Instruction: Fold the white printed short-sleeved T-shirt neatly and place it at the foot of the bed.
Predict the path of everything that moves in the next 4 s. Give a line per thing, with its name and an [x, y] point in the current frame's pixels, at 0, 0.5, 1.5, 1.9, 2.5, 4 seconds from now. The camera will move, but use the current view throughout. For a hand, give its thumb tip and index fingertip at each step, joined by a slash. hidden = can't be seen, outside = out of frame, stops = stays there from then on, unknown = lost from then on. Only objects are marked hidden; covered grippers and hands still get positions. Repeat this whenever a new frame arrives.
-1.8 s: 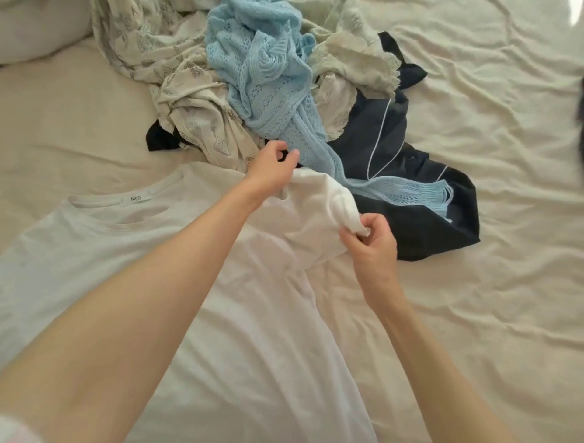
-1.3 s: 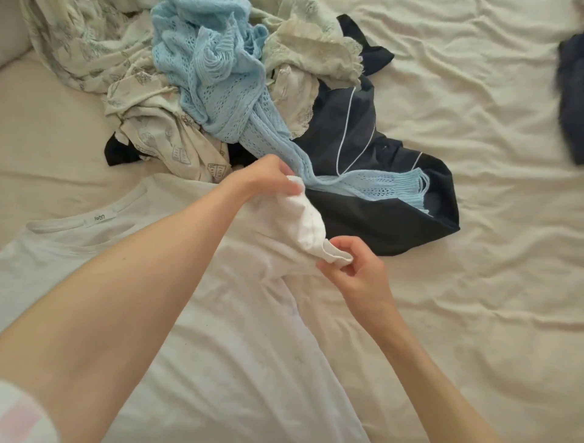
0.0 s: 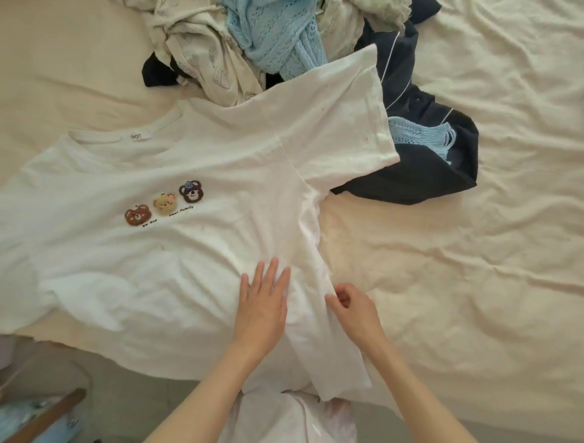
white T-shirt with bear print: [187, 242] [193, 271] [197, 295] [198, 288] [177, 297] [199, 310]
left hand: [282, 296]/[285, 269] [281, 372]/[293, 336] [195, 417]/[190, 390] [132, 346]/[110, 333] [143, 418]/[142, 412] outside
right hand: [328, 294]/[328, 297] [364, 331]/[363, 344] [359, 383]/[360, 352] [262, 386]/[257, 350] [263, 399]/[266, 363] [417, 369]/[418, 375]

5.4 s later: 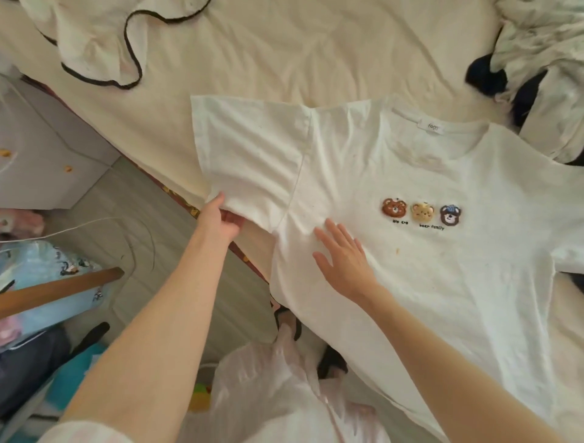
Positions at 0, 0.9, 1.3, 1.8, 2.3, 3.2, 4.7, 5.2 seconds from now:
white T-shirt with bear print: [424, 265] [429, 276] [421, 270] [405, 259] [432, 268] [456, 265] [468, 271] [461, 268]
left hand: [230, 189]/[231, 190] [303, 234]/[294, 209] [300, 240]/[288, 226] [280, 232]/[278, 239] [283, 266]/[280, 234] [440, 282]/[441, 253] [549, 162]/[542, 152] [478, 205]/[483, 170]
right hand: [315, 251]/[316, 225] [371, 161]/[388, 148] [361, 156]/[366, 159] [321, 108]/[326, 98] [351, 267]/[340, 241] outside [548, 278]/[540, 275] [534, 268]/[545, 251]

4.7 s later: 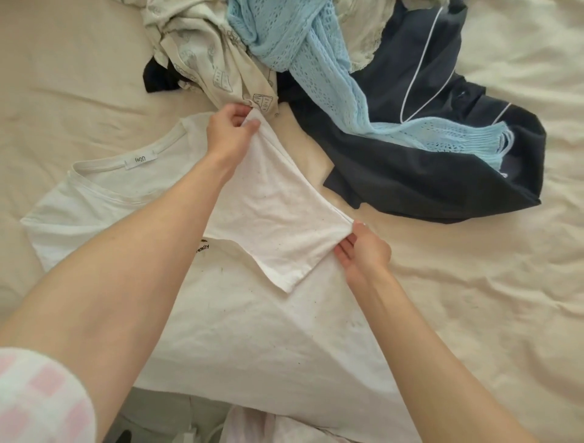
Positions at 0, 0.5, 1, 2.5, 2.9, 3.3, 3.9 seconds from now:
white T-shirt with bear print: [242, 279] [218, 287] [207, 301] [226, 345] [225, 367] [193, 439] [67, 418]
left hand: [257, 115]/[251, 108] [223, 202]/[204, 167] [105, 308]/[84, 280] outside outside outside outside
right hand: [354, 224]/[347, 224] [288, 242]/[294, 215] [243, 317]/[241, 282] [430, 422]/[435, 418] outside/[452, 439] outside [477, 324]/[494, 307]

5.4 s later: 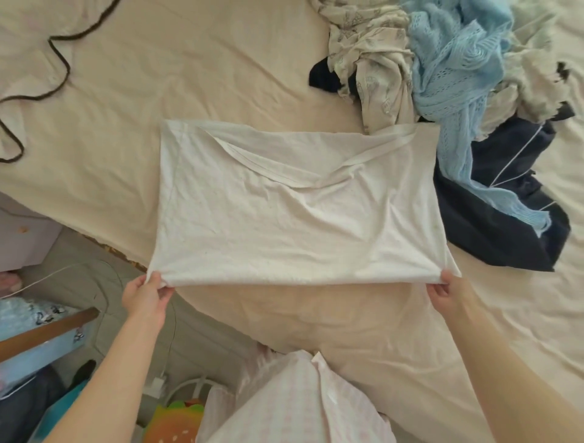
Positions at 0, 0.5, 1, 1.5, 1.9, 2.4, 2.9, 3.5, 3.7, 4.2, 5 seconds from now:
white T-shirt with bear print: [301, 210] [314, 250] [318, 251] [316, 244] [316, 238] [313, 238] [311, 240] [313, 246] [321, 259] [387, 252] [388, 250]
left hand: [158, 275]/[154, 274] [190, 256]/[182, 230] [214, 179]/[213, 171] [185, 161]/[189, 164] [166, 152]/[168, 156] [187, 192]/[157, 173] [195, 276]/[195, 283] [190, 299]/[183, 287] [182, 293]/[173, 293] [395, 316]/[404, 290] [309, 321]/[341, 297]
right hand: [438, 273]/[443, 275] [460, 278]/[477, 272] [435, 194]/[427, 180] [442, 191]/[444, 192] [461, 181]/[462, 182] [453, 199]/[477, 192] [407, 293]/[419, 275] [360, 320]/[363, 291] [352, 322]/[349, 304] [463, 302]/[438, 301] [443, 324]/[447, 323]

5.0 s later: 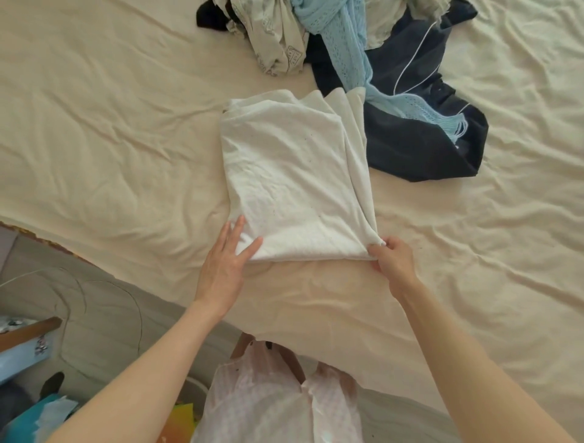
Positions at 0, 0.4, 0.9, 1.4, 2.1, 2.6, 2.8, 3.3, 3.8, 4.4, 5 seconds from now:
white T-shirt with bear print: [297, 178] [298, 179] [293, 224] [292, 240] [293, 224] [294, 226] [292, 228] [294, 296] outside outside outside
left hand: [222, 267]/[255, 237] [241, 229]/[243, 229] [226, 273]/[227, 270] [200, 242]/[209, 245] [262, 239]/[260, 208] [229, 217]/[223, 210] [227, 224]/[223, 216] [204, 278]/[202, 267] outside outside outside
right hand: [371, 252]/[373, 248] [366, 222]/[363, 230] [366, 280]/[363, 275] [390, 249]/[382, 256] [300, 247]/[306, 219] [354, 214]/[348, 225] [351, 234]/[349, 234] [389, 323]/[386, 335] outside outside outside

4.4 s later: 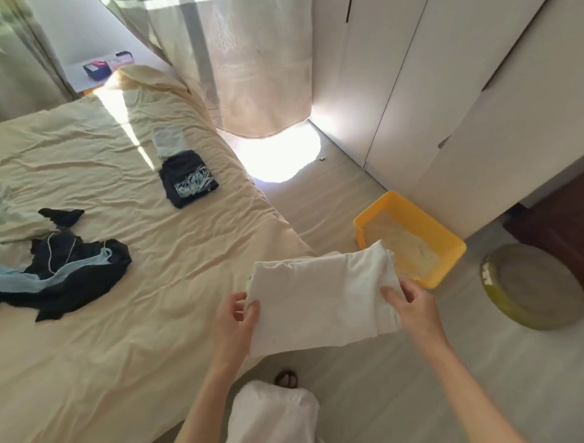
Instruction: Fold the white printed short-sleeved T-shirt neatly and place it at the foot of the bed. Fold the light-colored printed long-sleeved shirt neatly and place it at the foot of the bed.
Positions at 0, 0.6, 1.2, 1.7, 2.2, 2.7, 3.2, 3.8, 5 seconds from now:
white T-shirt with bear print: [321, 300] [366, 159] [273, 116] [202, 135] [184, 174] stops
left hand: [253, 299]/[252, 295] [320, 161]/[321, 156] [262, 141]/[260, 139] [205, 157]/[202, 155] [193, 189]/[194, 197] [193, 129]/[181, 142] [325, 173]/[326, 196] [376, 268]/[370, 296] outside
right hand: [382, 288]/[381, 292] [408, 146]/[407, 147] [280, 88]/[278, 86] [196, 106]/[193, 108] [173, 144]/[173, 148] [164, 109]/[145, 113] [243, 154]/[220, 161] [313, 258]/[285, 275] outside

